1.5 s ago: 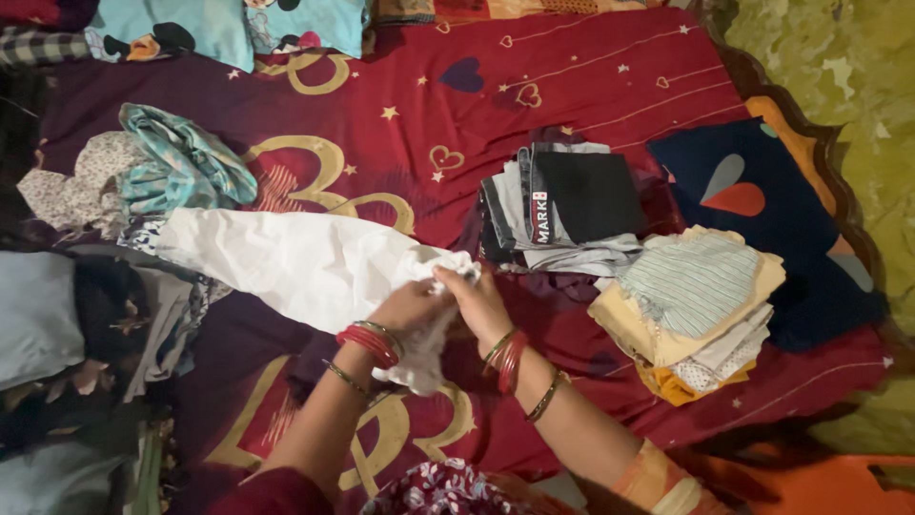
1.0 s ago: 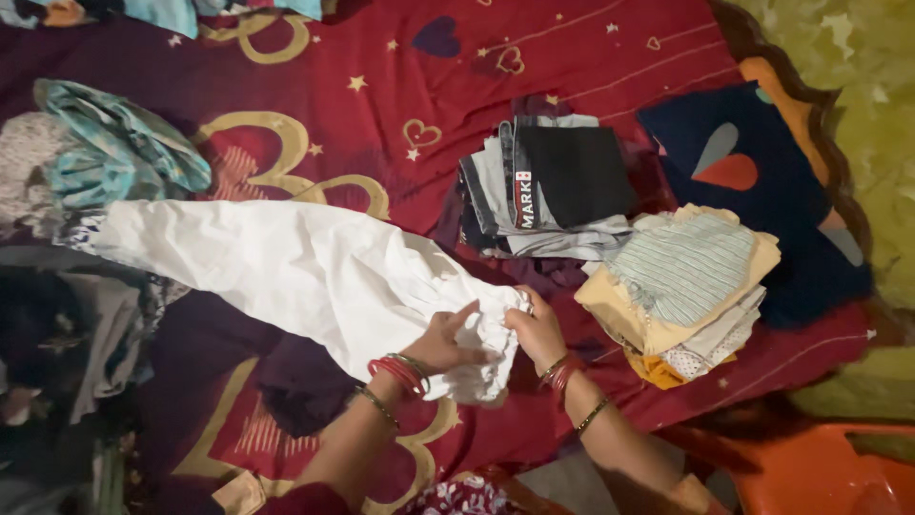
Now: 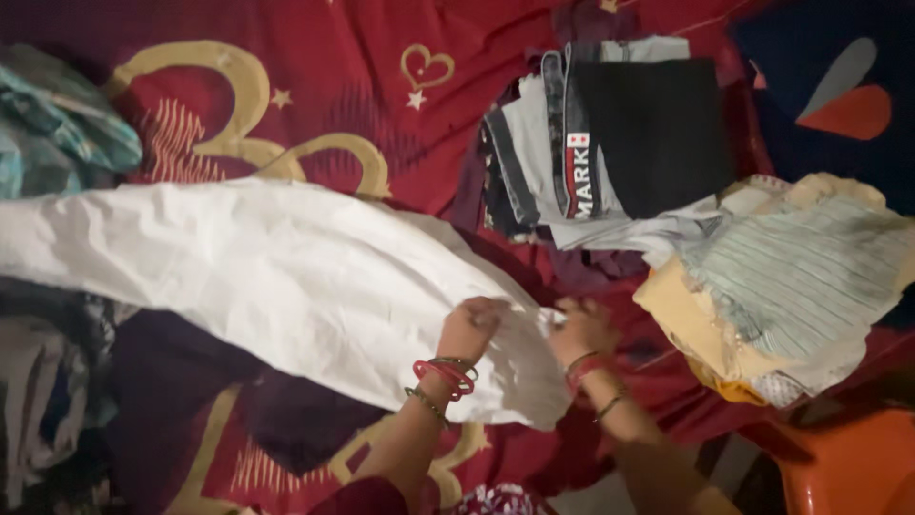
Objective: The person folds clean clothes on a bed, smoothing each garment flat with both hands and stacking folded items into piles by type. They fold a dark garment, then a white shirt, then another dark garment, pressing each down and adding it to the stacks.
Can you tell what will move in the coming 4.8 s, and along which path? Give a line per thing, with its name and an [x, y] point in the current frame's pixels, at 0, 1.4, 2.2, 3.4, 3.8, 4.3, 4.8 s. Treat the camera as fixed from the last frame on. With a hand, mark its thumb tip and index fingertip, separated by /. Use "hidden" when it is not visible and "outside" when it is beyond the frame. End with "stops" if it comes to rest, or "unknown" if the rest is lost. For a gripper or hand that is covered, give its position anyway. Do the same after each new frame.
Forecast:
white trousers: [293, 279] [296, 276] [281, 285] [281, 285] [321, 282] [372, 285] [382, 301]
left hand: [497, 320]/[504, 303] [405, 233]/[410, 226] [360, 335]/[366, 324] [484, 365]/[494, 319] [517, 388]/[543, 346] [565, 392]/[580, 345] [557, 344]/[564, 348]
right hand: [554, 324]/[559, 302] [502, 299]/[508, 269] [472, 386]/[468, 347] [536, 391]/[548, 363] [558, 378]/[549, 373] [597, 397]/[597, 366] [602, 355]/[636, 339]

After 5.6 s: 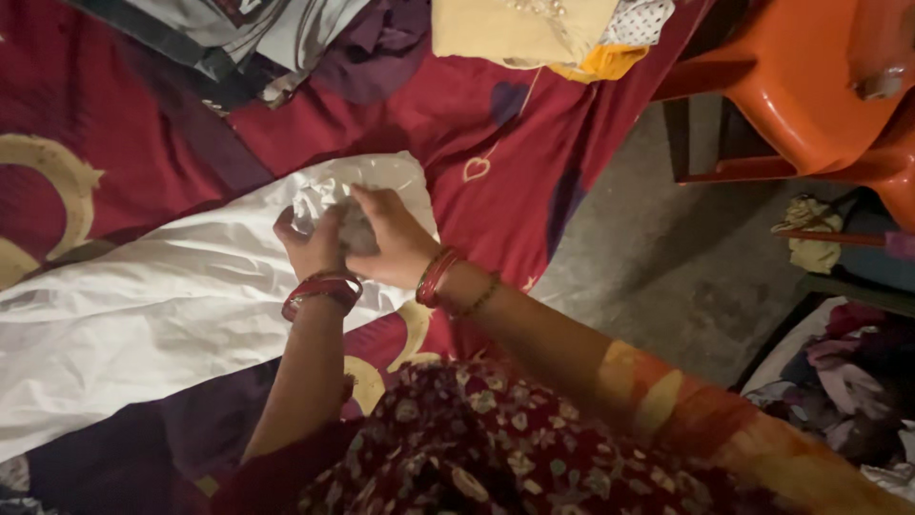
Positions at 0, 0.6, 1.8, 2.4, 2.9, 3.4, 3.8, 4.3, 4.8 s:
white trousers: [193, 303] [170, 315] [134, 312] [128, 321] [135, 320] [200, 282] [169, 291] [167, 289] [147, 299]
left hand: [336, 210]/[293, 207] [281, 239]/[227, 210] [244, 245]/[190, 228] [288, 263]/[256, 219] [318, 271]/[294, 221] [355, 211]/[357, 183] [227, 239]/[265, 226] [236, 248]/[180, 222] [267, 265]/[230, 218]
right hand: [346, 259]/[349, 181] [339, 299]/[323, 250] [339, 256]/[351, 191] [335, 269]/[323, 213] [345, 254]/[350, 226] [346, 217]/[372, 172] [313, 316]/[252, 262] [305, 308]/[273, 245] [242, 288]/[219, 225]

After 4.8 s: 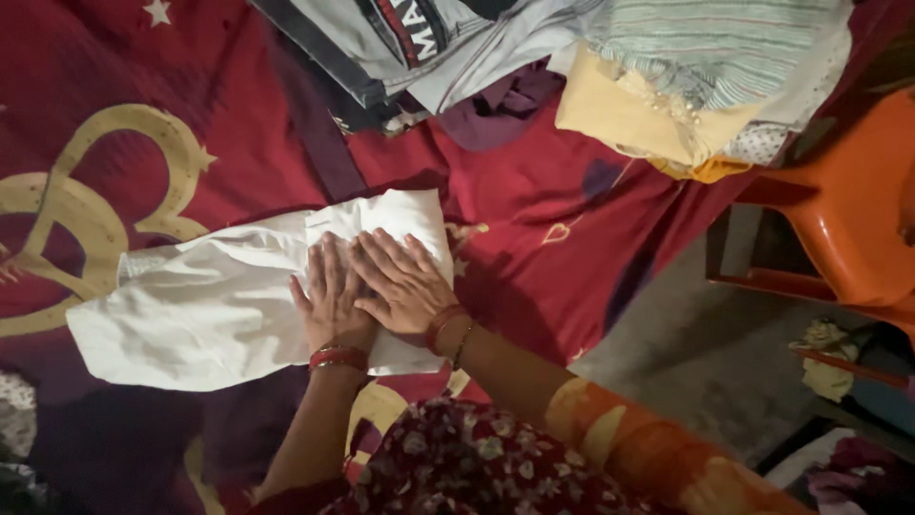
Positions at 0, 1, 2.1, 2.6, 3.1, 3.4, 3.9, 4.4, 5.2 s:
white trousers: [272, 293] [351, 275] [415, 268] [415, 271] [415, 272] [417, 271] [425, 265] stops
dark purple garment: [246, 429] [246, 429] [246, 429] [246, 429] [211, 373] [139, 384] [115, 406] stops
left hand: [368, 284]/[350, 237] [434, 274]/[397, 227] [325, 287]/[268, 253] [329, 311]/[288, 275] [247, 398]/[175, 364] [206, 374]/[118, 370] [333, 306]/[293, 305] [357, 304]/[329, 257] [321, 303]/[262, 294]
right hand: [353, 301]/[349, 242] [512, 237]/[511, 219] [452, 264]/[467, 213] [452, 266]/[466, 214] [453, 262]/[468, 212] [456, 264]/[472, 212] [451, 264]/[466, 213] [402, 312]/[384, 262] [350, 343]/[313, 295]

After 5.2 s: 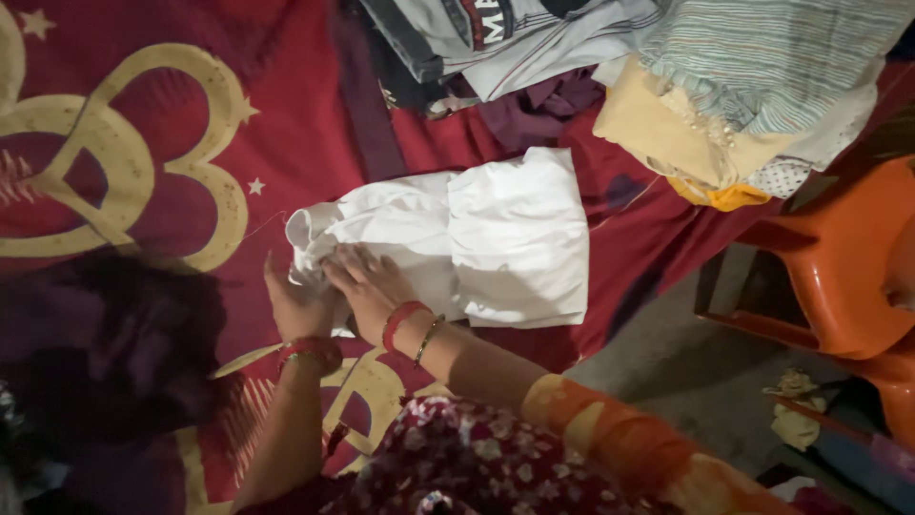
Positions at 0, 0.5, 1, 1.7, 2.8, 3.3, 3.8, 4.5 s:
left hand: [334, 271]/[274, 254] [318, 250]/[297, 239] [327, 239]/[268, 228] [293, 262]/[289, 266] [290, 245]/[292, 239] [276, 255]/[279, 259] [283, 289]/[249, 260] [305, 249]/[299, 242]
right hand: [358, 315]/[328, 262] [335, 305]/[335, 249] [375, 246]/[377, 234] [384, 238]/[391, 219] [339, 267]/[336, 241] [329, 302]/[314, 266] [358, 264]/[350, 211] [442, 218]/[454, 206]

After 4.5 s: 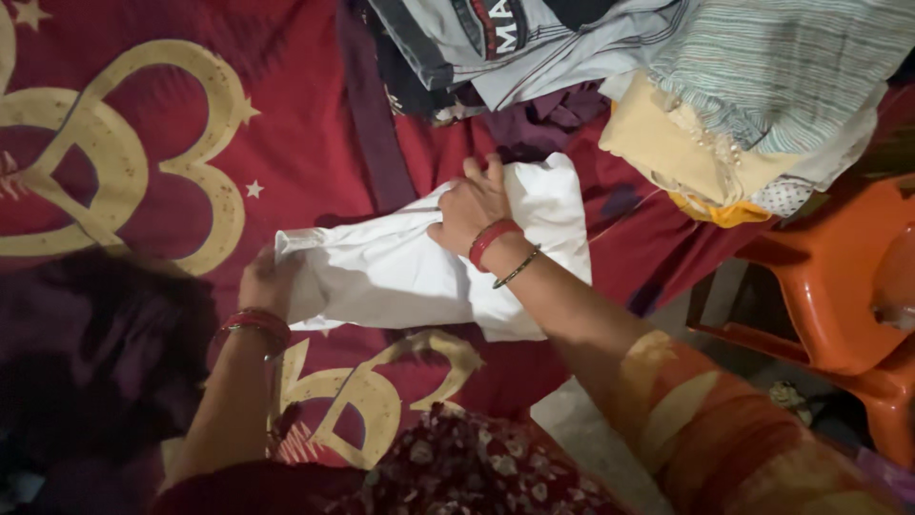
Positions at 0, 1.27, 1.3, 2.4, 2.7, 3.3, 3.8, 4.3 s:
white trousers: [436, 265] [281, 242] [278, 243] [306, 223] [317, 159] [315, 225] [327, 208] [338, 222]
left hand: [300, 252]/[293, 245] [59, 257]/outside [62, 256]/outside [462, 209]/[469, 193] [435, 211]/[441, 192] [476, 199]/[450, 212] [530, 164]/[509, 136] [474, 202]/[425, 143]
right hand: [442, 225]/[454, 214] [540, 193]/[568, 145] [537, 195]/[565, 145] [471, 209]/[472, 191] [448, 211]/[452, 197] [484, 218]/[488, 194] [554, 183]/[564, 156] [557, 209]/[567, 185]

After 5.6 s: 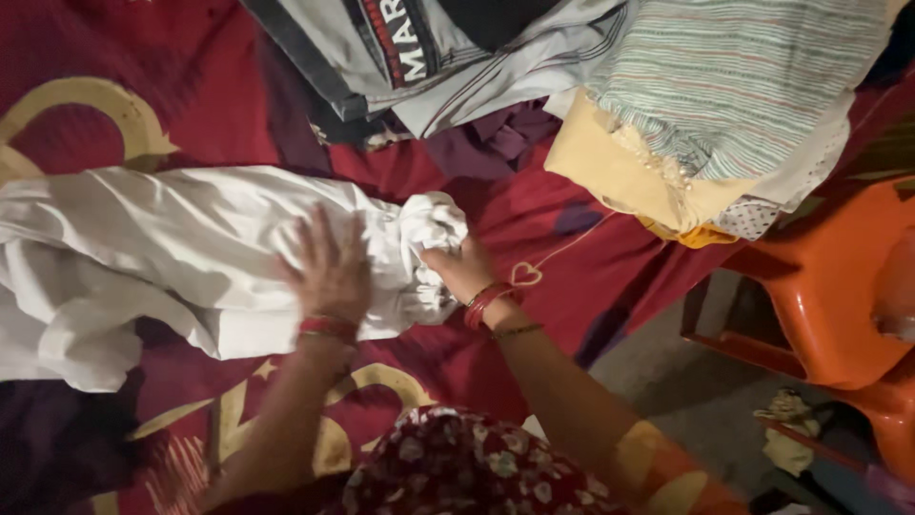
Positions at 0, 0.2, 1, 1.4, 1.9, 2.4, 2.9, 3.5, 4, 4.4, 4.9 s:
white trousers: [214, 260] [208, 256] [219, 264] [216, 271] [208, 276] [243, 301] [268, 285] [320, 272] [326, 281] [335, 301] [326, 293]
left hand: [363, 255]/[349, 206] [411, 270]/[395, 219] [366, 288]/[347, 231] [357, 318]/[320, 232] [341, 334]/[328, 243] [387, 347]/[393, 284] [389, 336]/[397, 282] [469, 312]/[459, 255] [496, 322]/[475, 272] [475, 295]/[447, 251] [450, 312]/[427, 290]
right hand: [428, 252]/[429, 235] [426, 239]/[433, 216] [384, 293]/[384, 234] [408, 264]/[398, 253] [402, 287]/[357, 274] [431, 334]/[420, 288] [423, 313]/[417, 265] [504, 299]/[474, 263] [503, 302]/[489, 284] [483, 296]/[475, 250] [492, 302]/[466, 264]

